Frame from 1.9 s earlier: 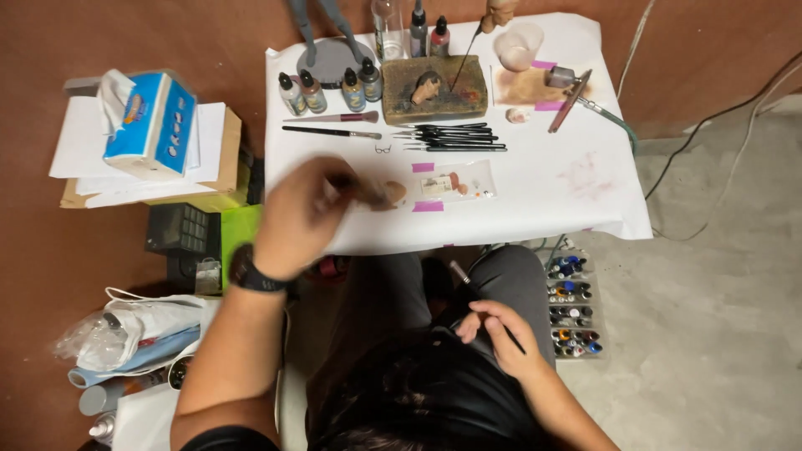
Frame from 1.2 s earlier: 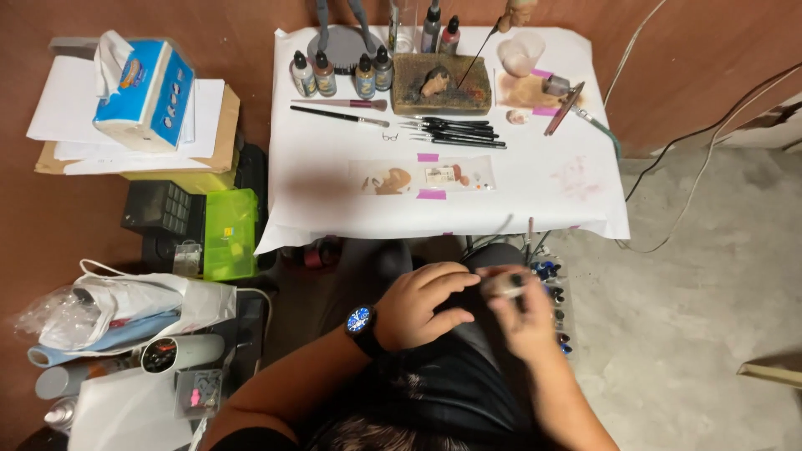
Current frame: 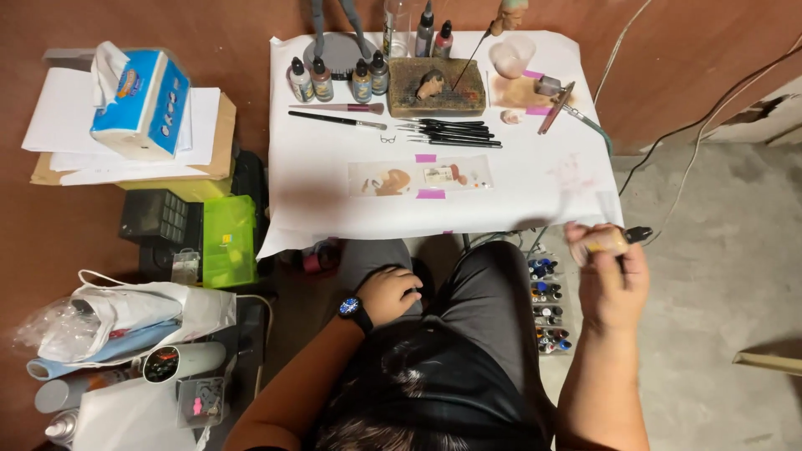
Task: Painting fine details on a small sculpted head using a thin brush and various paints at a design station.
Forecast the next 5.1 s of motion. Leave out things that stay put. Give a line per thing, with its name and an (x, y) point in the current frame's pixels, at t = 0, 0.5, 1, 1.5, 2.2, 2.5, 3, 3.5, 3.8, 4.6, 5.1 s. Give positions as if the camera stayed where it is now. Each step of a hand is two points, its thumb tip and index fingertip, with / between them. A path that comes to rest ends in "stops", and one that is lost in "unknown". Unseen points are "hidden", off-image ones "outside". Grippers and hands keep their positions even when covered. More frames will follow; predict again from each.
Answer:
thin black paintbrush: hidden hidden (594, 265) (601, 274) (597, 278) (582, 233) (573, 249) (572, 247) (571, 249) (570, 249) (577, 248)
beige paint bottle: (600, 243) (594, 248) (581, 251) (579, 271) (578, 266) (561, 234) (549, 238) (548, 236) stops
dark-haired sculpted head: (430, 84) (430, 84) (430, 84) (430, 84) (452, 73) (505, 184) (521, 227) (517, 235) (515, 235) (516, 237) (515, 242)
black bottle cap: (638, 234) (626, 243) (594, 247) (582, 267) (592, 259) (578, 216) (567, 208) (566, 206) stops
left hand: (419, 292)/(420, 286) (418, 291)/(420, 286) (448, 291)/(449, 282) (429, 93)/(435, 58) (450, 95)/(456, 52) (503, 206)/(511, 147) (519, 253)/(530, 199) (514, 259)/(526, 210) (512, 256)/(525, 208) (515, 259)/(529, 211) (511, 263)/(523, 214)
right hand: (595, 249)/(595, 230) (577, 251)/(592, 233) (561, 255)/(580, 234) (552, 274)/(570, 261) (564, 274)/(578, 252) (551, 251)/(557, 218) (565, 244)/(547, 221) (562, 240)/(554, 214) (561, 242)/(554, 214) (561, 242)/(556, 215) (570, 235)/(558, 212)

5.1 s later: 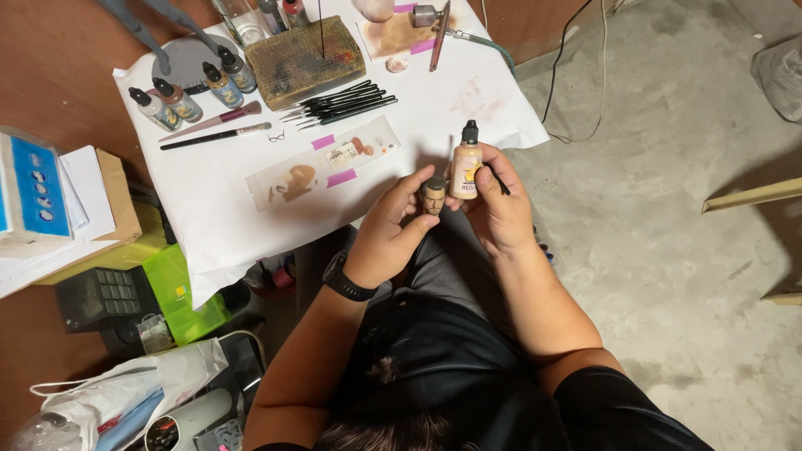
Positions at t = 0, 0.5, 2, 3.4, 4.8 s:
thin black paintbrush: (496, 178) (492, 177) (490, 182) (514, 213) (480, 212)
beige paint bottle: (465, 172) (466, 172) (464, 176) (488, 232) (450, 238)
dark-haired sculpted head: (434, 195) (435, 198) (430, 195) hidden (271, 67)
black bottle cap: (470, 133) (472, 134) (471, 139) (496, 229) hidden
left hand: (438, 218)/(430, 165) (441, 219)/(433, 166) (429, 218)/(424, 168) (272, 72)/(281, 37) (435, 247)/(425, 232)
right hand: (483, 169)/(468, 148) (477, 172)/(468, 147) (474, 179)/(469, 153) (474, 242)/(483, 225) (469, 226)/(457, 218)

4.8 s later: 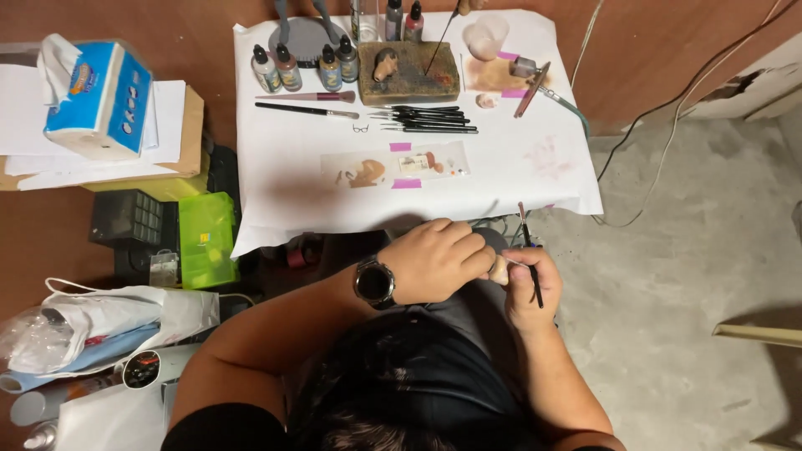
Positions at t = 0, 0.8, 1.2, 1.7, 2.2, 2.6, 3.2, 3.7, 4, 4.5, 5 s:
thin black paintbrush: (531, 256) (537, 245) (543, 248) (515, 229) (498, 219) (476, 182) (457, 141) stops
beige paint bottle: (499, 269) (507, 268) (493, 260) (478, 239) (461, 232) (439, 193) (426, 164) stops
black bottle cap: hidden hidden (473, 255) (452, 227) (417, 202) (391, 184) (358, 161) (358, 161) (360, 160) (369, 161) (373, 162)
left hand: (489, 272)/(481, 255) (497, 278)/(483, 259) (482, 232)/(457, 268) (459, 232)/(450, 211) (447, 216)/(425, 221) (405, 164)/(397, 170) (369, 153)/(363, 153) (371, 157)/(366, 155) (372, 159)/(366, 157) (374, 165)/(374, 154) (373, 167)/(377, 155)
right hand: (518, 265)/(505, 254) (531, 250)/(513, 247) (488, 275)/(499, 252) (466, 249)/(487, 232) (446, 240)/(467, 224) (425, 201)/(446, 185) (427, 174)/(437, 149) (422, 172)/(432, 148) (421, 170)/(427, 152) stops

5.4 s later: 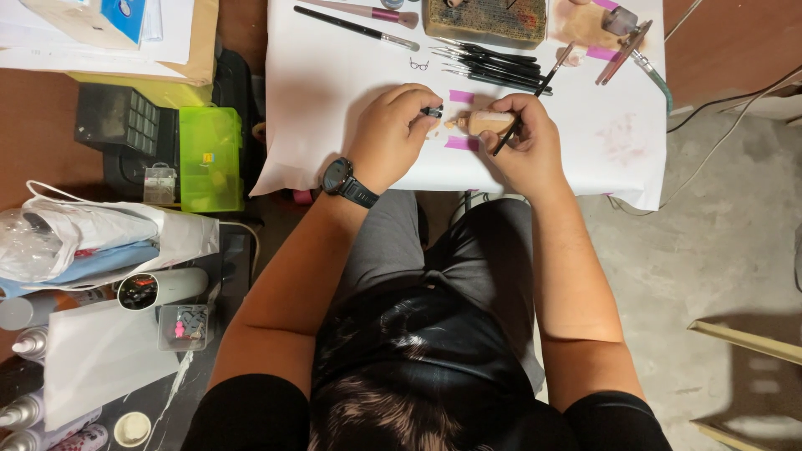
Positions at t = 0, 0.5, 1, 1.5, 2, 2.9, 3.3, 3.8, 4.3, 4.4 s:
thin black paintbrush: (534, 99) (540, 101) (543, 114) (552, 192) (553, 227) (558, 254) (561, 247) (580, 237) stops
beige paint bottle: (489, 123) (497, 122) (491, 131) (499, 192) (539, 251) (561, 266) (560, 276) (357, 33) (352, 38) (353, 38)
black bottle cap: (431, 111) (438, 111) (459, 127) (478, 182) (518, 246) (542, 259) (547, 278) hidden hidden hidden
left hand: (430, 117)/(438, 105) (434, 111)/(440, 98) (447, 114)/(454, 110) (463, 160)/(466, 159) (493, 234)/(505, 217) (513, 247)/(513, 230) (514, 270)/(508, 246) (325, 15)/(339, 18) (350, 17)/outside outside
right hand: (487, 132)/(498, 110) (491, 131)/(510, 109) (479, 141)/(491, 132) (481, 205)/(492, 192) (502, 246)/(519, 221) (509, 262)/(530, 244) (517, 270)/(532, 246) (552, 252)/(548, 235) (557, 244)/(553, 232) (554, 242)/(548, 234)

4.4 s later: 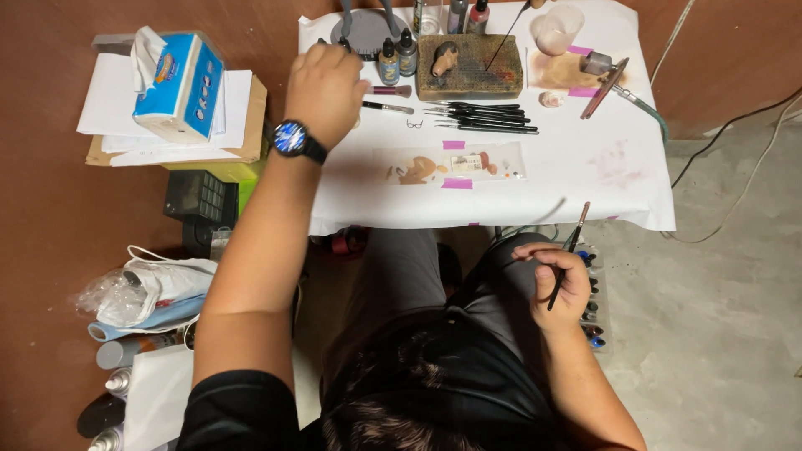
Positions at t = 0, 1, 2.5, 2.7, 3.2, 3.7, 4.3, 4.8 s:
thin black paintbrush: (568, 256) (554, 261) outside (577, 257) (515, 287) (538, 265) (521, 256) (530, 195)
brown paint bottle with blue label: (388, 66) (487, 241) outside (562, 275) (505, 301) (506, 286) (494, 274) (496, 206)
black bottle cap: (388, 46) hidden hidden (568, 260) (524, 266) (481, 272) (464, 264) (406, 187)
left hand: (363, 85)/(355, 76) (483, 244)/(472, 230) (473, 296)/(479, 283) (479, 292)/(493, 264) (486, 309)/(480, 288) (484, 286)/(481, 269) (476, 276)/(467, 258) (416, 184)/(402, 183)
right hand: (543, 267)/(540, 261) (510, 297)/(528, 249) (780, 264)/(792, 231) (556, 298)/(554, 253) (495, 312)/(488, 285) (488, 299)/(504, 264) (473, 289)/(489, 255) (485, 212)/(500, 192)

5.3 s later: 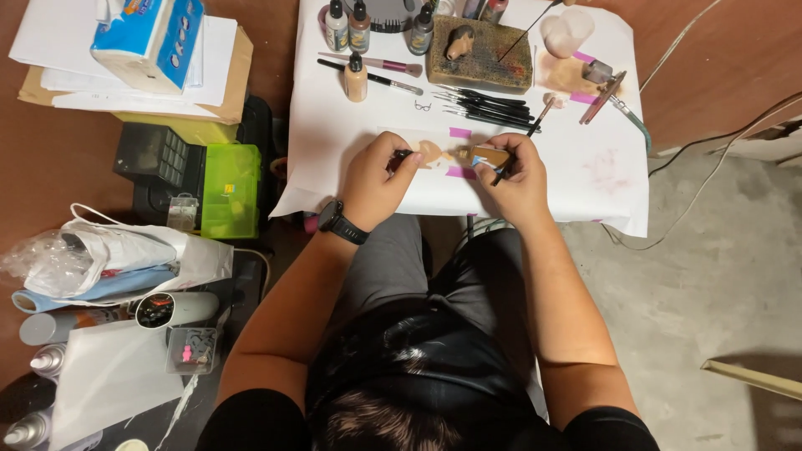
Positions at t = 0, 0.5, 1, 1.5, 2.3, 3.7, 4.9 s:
black bottle cap: (400, 158) (400, 160) (400, 160) (400, 159) (400, 159) (421, 157) (452, 162)
left hand: (418, 153)/(405, 151) (418, 155)/(406, 153) (417, 156)/(405, 154) (418, 155)/(406, 153) (419, 155)/(406, 153) (427, 159)/(427, 145) (455, 159)/(458, 151)
right hand: (478, 167)/(497, 142) (475, 168)/(492, 144) (474, 167)/(491, 144) (473, 167)/(490, 145) (471, 168)/(487, 147) (473, 168)/(489, 148) (471, 178)/(491, 160)

